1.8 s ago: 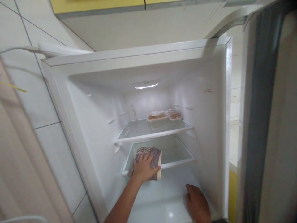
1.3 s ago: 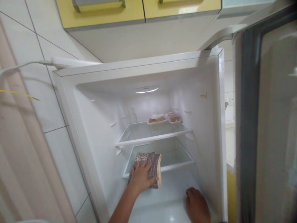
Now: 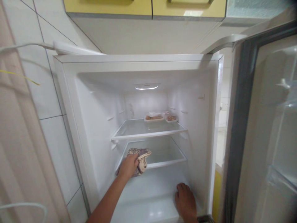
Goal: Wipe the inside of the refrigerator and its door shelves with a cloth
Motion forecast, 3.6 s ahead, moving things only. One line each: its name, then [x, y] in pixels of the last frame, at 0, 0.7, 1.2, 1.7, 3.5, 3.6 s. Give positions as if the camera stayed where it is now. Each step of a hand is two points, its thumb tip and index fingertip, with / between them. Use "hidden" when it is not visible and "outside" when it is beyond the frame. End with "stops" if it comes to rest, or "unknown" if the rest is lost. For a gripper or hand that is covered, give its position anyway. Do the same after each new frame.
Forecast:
gray-brown and cream patterned cloth: [135, 161] [133, 153] [142, 144] [165, 147] [157, 143] [146, 143]
left hand: [137, 161]/[140, 160] [137, 150]/[137, 149] [149, 143]/[148, 141] [173, 145]/[170, 142] [160, 140]/[160, 139] [150, 141]/[150, 141]

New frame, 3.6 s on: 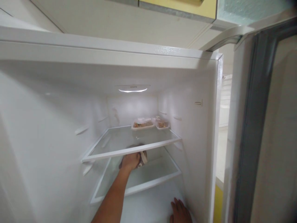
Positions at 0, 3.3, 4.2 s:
gray-brown and cream patterned cloth: [135, 156] [159, 169] [112, 208]
left hand: [139, 153]/[139, 152] [164, 169]/[165, 167] [101, 207]/[106, 201]

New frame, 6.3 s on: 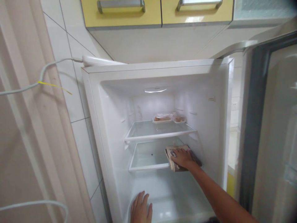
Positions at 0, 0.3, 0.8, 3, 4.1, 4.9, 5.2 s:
gray-brown and cream patterned cloth: [183, 158] [181, 160] [180, 149] [196, 147] hidden [200, 150] [193, 145]
left hand: [148, 206]/[148, 197] [145, 205]/[146, 197] [142, 202]/[146, 196] [141, 186]/[145, 176] [139, 177]/[143, 165] stops
right hand: [173, 158]/[173, 153] [185, 173]/[176, 156] [174, 156]/[171, 156] [190, 153]/[186, 146] unknown

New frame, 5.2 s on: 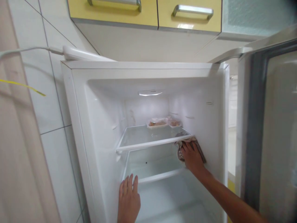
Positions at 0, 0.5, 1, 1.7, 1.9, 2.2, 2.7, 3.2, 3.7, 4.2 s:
gray-brown and cream patterned cloth: [191, 151] [187, 149] [184, 147] [183, 152] [171, 147] [162, 143] [145, 137] [166, 137] [138, 143] [159, 139]

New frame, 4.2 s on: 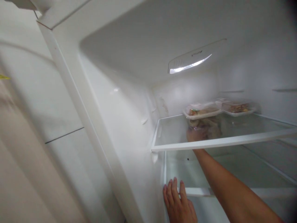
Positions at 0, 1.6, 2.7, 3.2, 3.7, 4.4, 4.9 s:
gray-brown and cream patterned cloth: [204, 129] [158, 162] hidden [161, 130] [159, 158] [155, 163] [159, 150]
left hand: [182, 197]/[182, 182] [175, 175]/[175, 160] unknown
right hand: [189, 128]/[197, 121] [197, 190]/[185, 173] [242, 196]/[234, 180] [242, 194]/[234, 178] [246, 195]/[236, 180] [247, 195]/[236, 180] [245, 193]/[236, 178]

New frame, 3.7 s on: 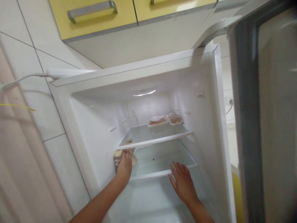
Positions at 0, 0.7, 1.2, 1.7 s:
gray-brown and cream patterned cloth: [124, 159] [120, 163] [126, 153] [130, 146]
left hand: [131, 164]/[134, 154] [126, 171]/[129, 162] unknown

